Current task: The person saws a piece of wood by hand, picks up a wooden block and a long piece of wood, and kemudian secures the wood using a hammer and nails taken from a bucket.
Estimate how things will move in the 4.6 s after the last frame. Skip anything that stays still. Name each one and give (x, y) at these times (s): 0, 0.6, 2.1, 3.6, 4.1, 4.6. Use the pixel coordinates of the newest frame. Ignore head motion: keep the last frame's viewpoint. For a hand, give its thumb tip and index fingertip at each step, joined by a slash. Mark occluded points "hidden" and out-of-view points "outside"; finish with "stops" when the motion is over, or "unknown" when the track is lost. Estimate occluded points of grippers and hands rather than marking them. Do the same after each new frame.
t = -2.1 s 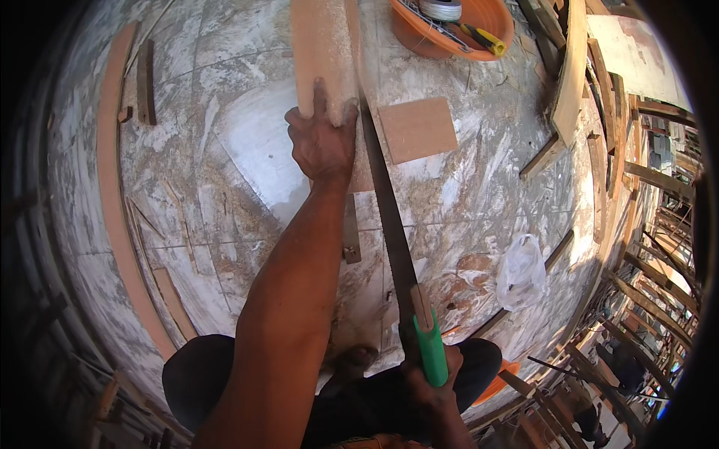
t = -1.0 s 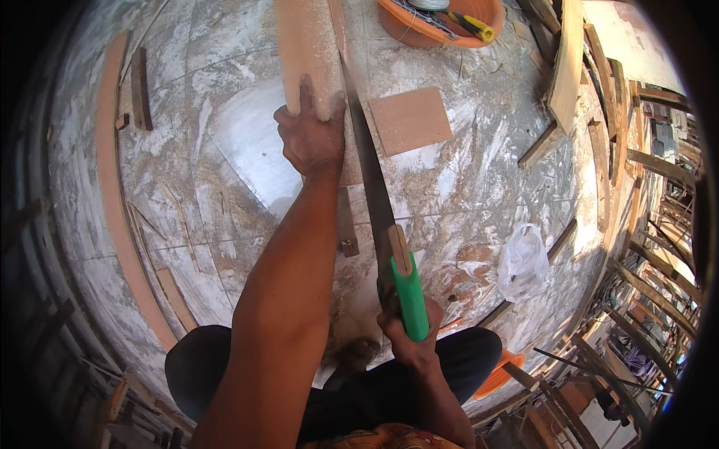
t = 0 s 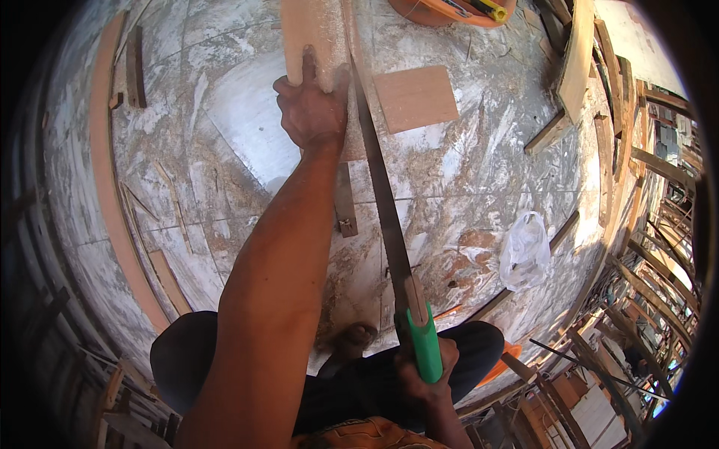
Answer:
hand saw with green handle: (392, 236) (376, 150) (392, 235) (375, 239) (370, 238) (357, 194)
right hand: (394, 343)/(403, 341) (377, 264)/(382, 263) (393, 346)/(396, 334) (382, 363)/(385, 341) (377, 359)/(382, 347) (358, 301)/(361, 294)

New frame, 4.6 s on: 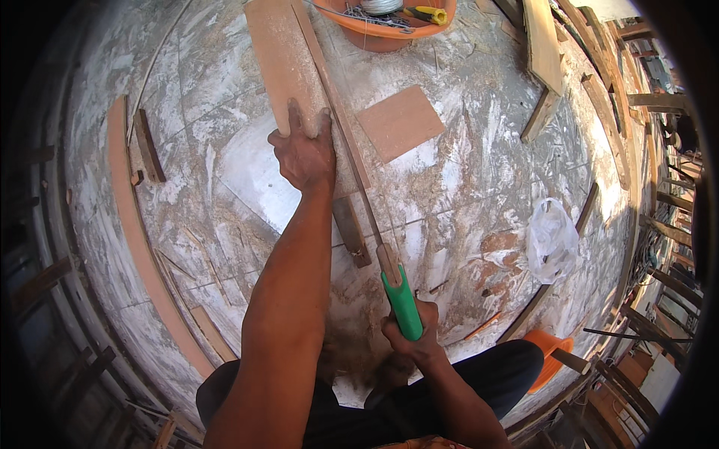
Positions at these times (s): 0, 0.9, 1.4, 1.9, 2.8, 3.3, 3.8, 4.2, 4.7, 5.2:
hand saw with green handle: (373, 224) (429, 227) (485, 214) (473, 220) stops
wide reddish plywood board: (292, 84) (291, 78) (301, 76) (248, 153) (286, 225) (274, 229) (275, 221) (243, 190) (310, 190) (310, 190)
grey wooden batten: (346, 219) (346, 219) (346, 219) (346, 219) (316, 224) (284, 236) (368, 207) (399, 189) (407, 191) (407, 191)
left hand: (329, 114)/(292, 106) (325, 114)/(288, 104) (322, 101)/(285, 100) (216, 180)/(278, 155) (295, 262)/(310, 250) (298, 256)/(318, 245) (276, 267)/(297, 254) (268, 242)/(257, 231) (426, 400)/(446, 303) (550, 359)/(528, 285)
right hand: (387, 325)/(390, 317) (461, 352)/(472, 342) (477, 316)/(486, 299) (449, 294)/(463, 273) (357, 293)/(358, 260) (334, 299)/(332, 271) (381, 292)/(398, 261) (354, 292)/(375, 256) (505, 242)/(528, 240) (506, 243)/(523, 241)

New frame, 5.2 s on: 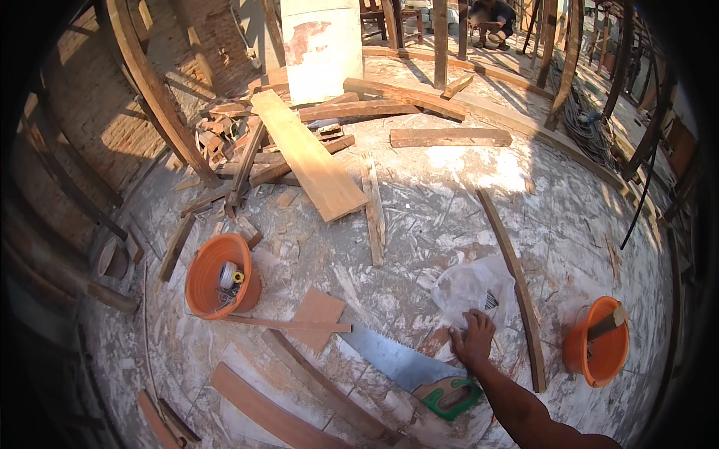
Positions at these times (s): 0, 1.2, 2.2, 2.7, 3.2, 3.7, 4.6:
white cigarette: hidden outside outside hidden hidden hidden (200, 371)
left hand: outside/(331, 411) outside/(287, 423) outside unknown

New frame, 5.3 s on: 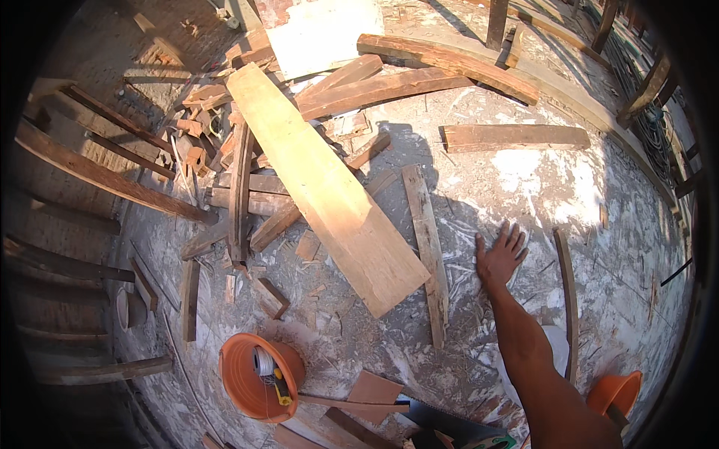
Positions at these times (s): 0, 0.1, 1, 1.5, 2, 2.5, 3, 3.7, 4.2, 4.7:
wide reddish plywood board: (294, 439) (294, 439) (294, 439) (294, 439) (294, 439) (294, 439) (294, 439) (294, 439) (294, 439) (341, 437)
thick dark brown wooden block: (380, 91) (380, 91) (380, 91) (401, 99) (387, 152) (373, 264) outside outside outside outside
left hand: (354, 442)/(371, 394) (362, 401)/(373, 354) (312, 144)/(305, 102) (333, 137)/(311, 143) (277, 241)/(330, 254) (302, 399)/(315, 386) outside outside outside outside

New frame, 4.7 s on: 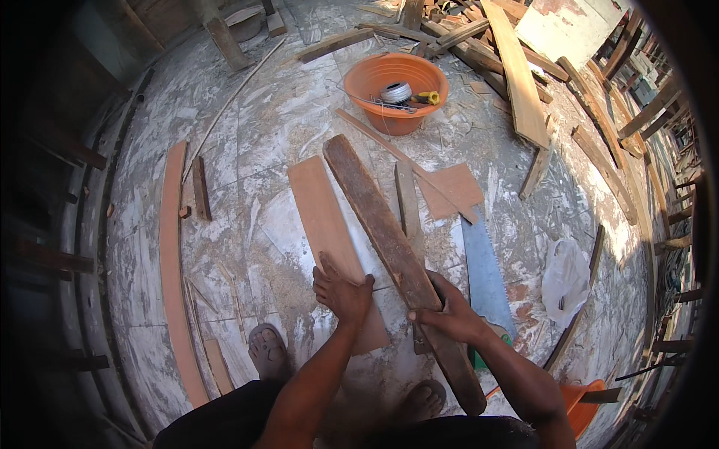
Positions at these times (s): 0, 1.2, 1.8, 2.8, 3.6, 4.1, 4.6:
wide reddish plywood board: (333, 247) (325, 266) (341, 253) (345, 258) (340, 252) (307, 214) (292, 218)
thick dark brown wooden block: (402, 267) (357, 270) (365, 266) (357, 364) (362, 265) (332, 210) (321, 202)
left hand: (371, 281)/(319, 260) (353, 307)/(313, 273) (370, 296)/(333, 263) (342, 266)/(338, 267) (336, 271)/(337, 271) (324, 265)/(313, 241) (344, 278)/(305, 237)
right hand: (410, 318)/(420, 273) (373, 299)/(382, 280) (366, 323)/(375, 300) (373, 306)/(374, 295) (353, 304)/(368, 286) (346, 324)/(366, 292) (352, 343)/(371, 325)

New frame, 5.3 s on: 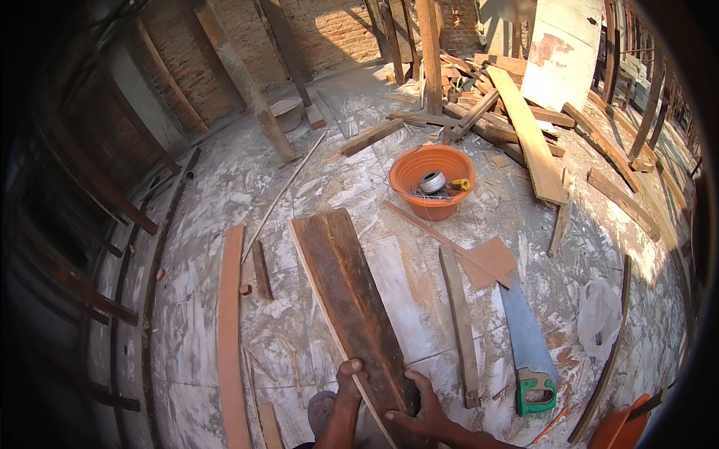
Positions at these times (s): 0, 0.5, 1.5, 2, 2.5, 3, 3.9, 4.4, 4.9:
wide reddish plywood board: (335, 331) (331, 345) (341, 353) (350, 334) (372, 315) (396, 311) (430, 259) (378, 309) (330, 327)
thick dark brown wooden block: (359, 320) (352, 326) (345, 329) (380, 325) (394, 304) (429, 298) (461, 261) (392, 326) (361, 353)
left hand: (354, 365)/(373, 334) (344, 360)/(370, 328) (343, 359)/(371, 319) (371, 360)/(393, 339) (409, 354)/(379, 325) (436, 370)/(386, 320) (451, 306)/(406, 260) (372, 343)/(357, 292) (328, 367)/(303, 322)
right hand: (386, 418)/(408, 373) (386, 416)/(414, 369) (406, 403)/(419, 363) (427, 387)/(411, 367) (414, 394)/(423, 345) (408, 402)/(432, 344) (417, 352)/(440, 304) (351, 355)/(353, 339) (453, 357)/(471, 329)

